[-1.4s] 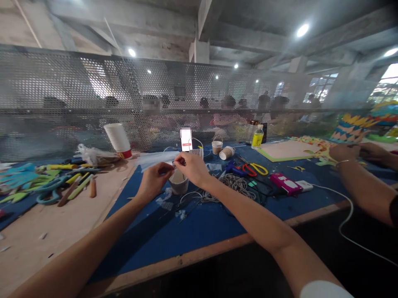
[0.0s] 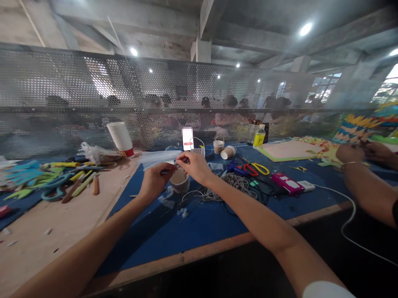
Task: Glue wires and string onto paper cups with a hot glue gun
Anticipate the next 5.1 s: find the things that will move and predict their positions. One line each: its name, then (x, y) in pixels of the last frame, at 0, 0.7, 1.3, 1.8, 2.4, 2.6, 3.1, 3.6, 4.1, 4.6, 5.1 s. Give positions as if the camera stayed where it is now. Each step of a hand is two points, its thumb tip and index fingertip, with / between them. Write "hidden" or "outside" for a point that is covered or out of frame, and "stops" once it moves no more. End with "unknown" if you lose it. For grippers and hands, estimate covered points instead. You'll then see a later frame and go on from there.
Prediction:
string-wrapped paper cup with handle: (180, 182) (179, 179) (179, 176) (183, 179) (184, 180) (184, 179) (180, 173) stops
left hand: (174, 170)/(177, 169) (183, 184)/(179, 169) (182, 183)/(178, 163) (184, 187)/(181, 165) (184, 188)/(183, 167) (185, 187)/(182, 166) (182, 182)/(177, 160) (182, 181)/(174, 160) (183, 184)/(174, 162) (187, 184)/(177, 157) (186, 184)/(177, 164)
right hand: (177, 161)/(177, 161) (178, 161)/(178, 161) (182, 158)/(182, 158) (185, 160)/(186, 159) (182, 157)/(187, 162) (185, 154)/(189, 161) (197, 155)/(197, 159) (191, 182)/(192, 158) (182, 189)/(186, 163) (186, 186)/(190, 162) (209, 159)/(207, 156)

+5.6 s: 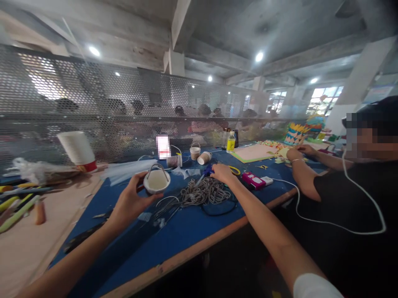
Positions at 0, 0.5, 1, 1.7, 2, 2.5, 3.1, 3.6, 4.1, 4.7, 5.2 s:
string-wrapped paper cup with handle: (157, 182) (156, 183) (145, 188) (146, 187) (147, 188) stops
blue hot glue gun: (208, 171) (215, 162) (184, 166) (182, 182) stops
left hand: (163, 193)/(152, 173) (163, 194)/(149, 174) (151, 197)/(137, 176) (151, 197)/(140, 177) (150, 198)/(141, 177) (153, 198)/(142, 177) stops
right hand: (212, 175)/(213, 171) (215, 165)/(217, 159) (182, 176)/(180, 175) (180, 191)/(188, 189) (181, 190)/(190, 189) (181, 191)/(191, 189) (181, 192)/(189, 191) (182, 193)/(189, 191) (183, 192)/(190, 190) (183, 192)/(190, 190) (185, 190)/(191, 189)

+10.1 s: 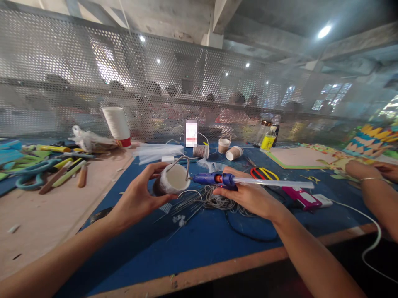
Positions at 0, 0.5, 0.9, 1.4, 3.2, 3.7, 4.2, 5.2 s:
string-wrapped paper cup with handle: (173, 180) (173, 180) (173, 179) (172, 178) (168, 197) stops
blue hot glue gun: (215, 179) (215, 180) (215, 180) (216, 176) (208, 160) (203, 166) (200, 167) (201, 170)
left hand: (176, 193)/(171, 166) (176, 193)/(170, 166) (176, 192)/(170, 166) (175, 192)/(168, 164) (147, 199)/(179, 181) (143, 200)/(178, 184) (144, 199)/(178, 184) (146, 197)/(176, 186)
right hand: (215, 190)/(223, 189) (216, 190)/(224, 190) (216, 191)/(226, 190) (217, 191)/(215, 188) (214, 180)/(206, 169) (211, 184)/(206, 177) (206, 187)/(204, 180) (208, 187)/(207, 180)

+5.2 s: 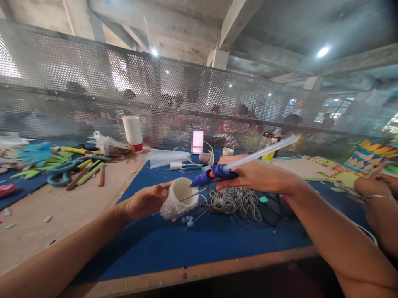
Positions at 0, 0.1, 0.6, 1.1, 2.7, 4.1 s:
blue hot glue gun: (213, 175) (213, 175) (211, 175) (211, 175) (207, 172) (207, 169)
left hand: (165, 196)/(188, 188) (165, 195)/(188, 188) (166, 193)/(189, 185) (168, 191)/(189, 184) (169, 189)/(189, 181) (168, 186)/(188, 180)
right hand: (219, 189)/(217, 183) (218, 188)/(217, 183) (216, 189)/(215, 182) (216, 189)/(215, 183) (211, 185)/(210, 179) (210, 183)/(208, 175)

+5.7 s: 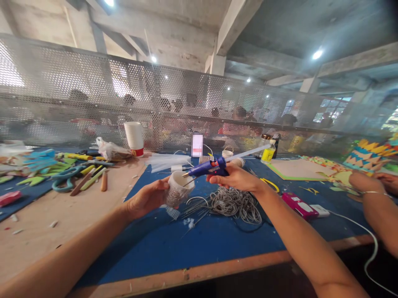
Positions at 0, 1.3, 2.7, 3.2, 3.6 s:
string-wrapped paper cup with handle: (179, 188) (180, 184) (189, 195) stops
blue hot glue gun: hidden (238, 175) (243, 181) stops
left hand: (169, 185)/(185, 177) (175, 188)/(184, 172) (183, 203)/(192, 179) (182, 203)/(192, 183) (182, 204)/(192, 182)

